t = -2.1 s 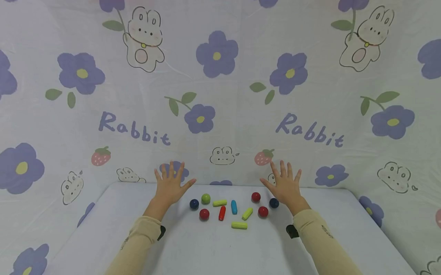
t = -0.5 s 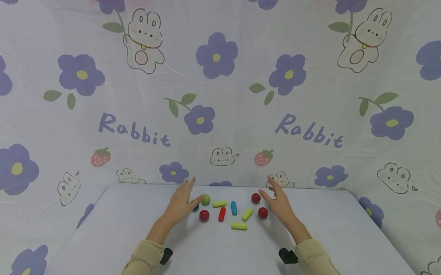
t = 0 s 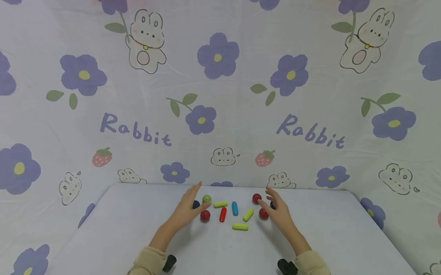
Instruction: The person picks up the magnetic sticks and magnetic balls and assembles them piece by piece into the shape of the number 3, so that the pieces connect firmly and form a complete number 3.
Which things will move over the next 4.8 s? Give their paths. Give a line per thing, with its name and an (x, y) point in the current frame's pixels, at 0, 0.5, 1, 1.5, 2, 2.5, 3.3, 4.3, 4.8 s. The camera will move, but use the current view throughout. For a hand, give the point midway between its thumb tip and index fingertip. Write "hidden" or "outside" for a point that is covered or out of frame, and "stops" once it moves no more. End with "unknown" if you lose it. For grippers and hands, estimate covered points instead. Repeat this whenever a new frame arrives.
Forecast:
left hand: (210, 187) (215, 192) (221, 196) (228, 200) (235, 203) (239, 209) (242, 216) stops
right hand: (263, 188) (262, 198) (262, 203) stops

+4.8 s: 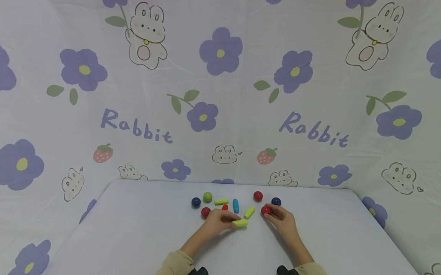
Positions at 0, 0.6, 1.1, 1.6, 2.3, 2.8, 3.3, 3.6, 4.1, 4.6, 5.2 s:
yellow magnetic stick: (240, 223) (235, 229) (234, 230) (234, 231) (237, 236) stops
red magnetic ball: (266, 211) (266, 211) (266, 211) (266, 212) (266, 211) (265, 214) (262, 219) (260, 222) (256, 226) (253, 229) (250, 233)
left hand: (240, 215) (236, 220) (235, 220) stops
right hand: (265, 204) (265, 203) (265, 203) (265, 204) (265, 204) (264, 206) (262, 210) (260, 213) (257, 217) (254, 219) (251, 222)

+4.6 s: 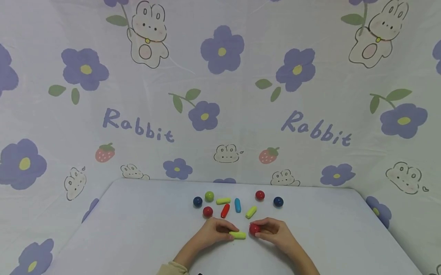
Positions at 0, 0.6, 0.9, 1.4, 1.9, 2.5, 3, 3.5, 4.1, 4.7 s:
red magnetic ball: (208, 212) (208, 212) (208, 212) (208, 212) (208, 212) (208, 212) (207, 213) (208, 214) (210, 213) (216, 217)
left hand: (238, 224) (238, 224) (238, 223) (238, 221) (231, 207) (222, 200) (216, 201) (215, 205) (217, 204) (223, 207)

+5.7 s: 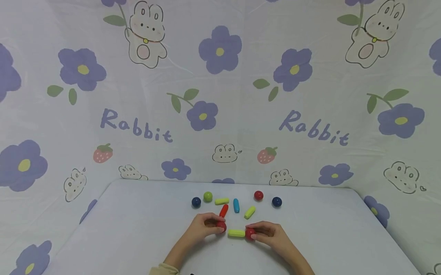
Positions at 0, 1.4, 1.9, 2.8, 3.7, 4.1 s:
left hand: (227, 216) (231, 221) (236, 218) (241, 225) stops
right hand: (252, 221) (252, 221) (252, 221) (252, 222) (253, 215) (256, 205)

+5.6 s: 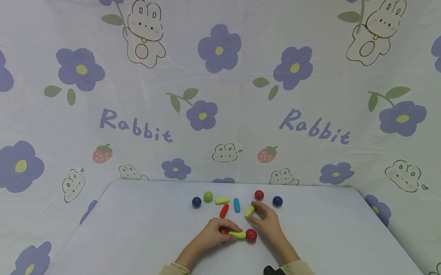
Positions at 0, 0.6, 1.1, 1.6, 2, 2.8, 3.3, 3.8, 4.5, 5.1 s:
yellow magnetic stick: (250, 212) (248, 212) (249, 216) (251, 221) (251, 224) stops
right hand: (250, 203) (249, 203) (249, 207) (252, 211) (252, 212) (254, 210) (253, 211) (253, 211) (253, 210) (262, 199)

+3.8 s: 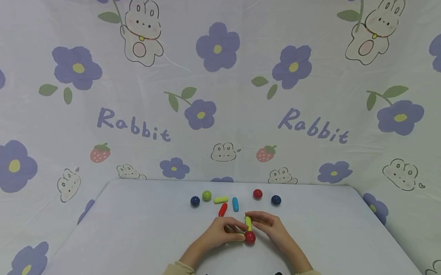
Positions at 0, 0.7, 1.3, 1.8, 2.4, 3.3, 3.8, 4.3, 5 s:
dark blue magnetic ball: (276, 200) (276, 200) (276, 200) (276, 200) (276, 201) (271, 206) (264, 205) (258, 207) (249, 211)
right hand: (251, 209) (252, 209) (261, 197) (272, 191) (273, 194) (270, 198) (264, 197) (259, 199) (251, 202)

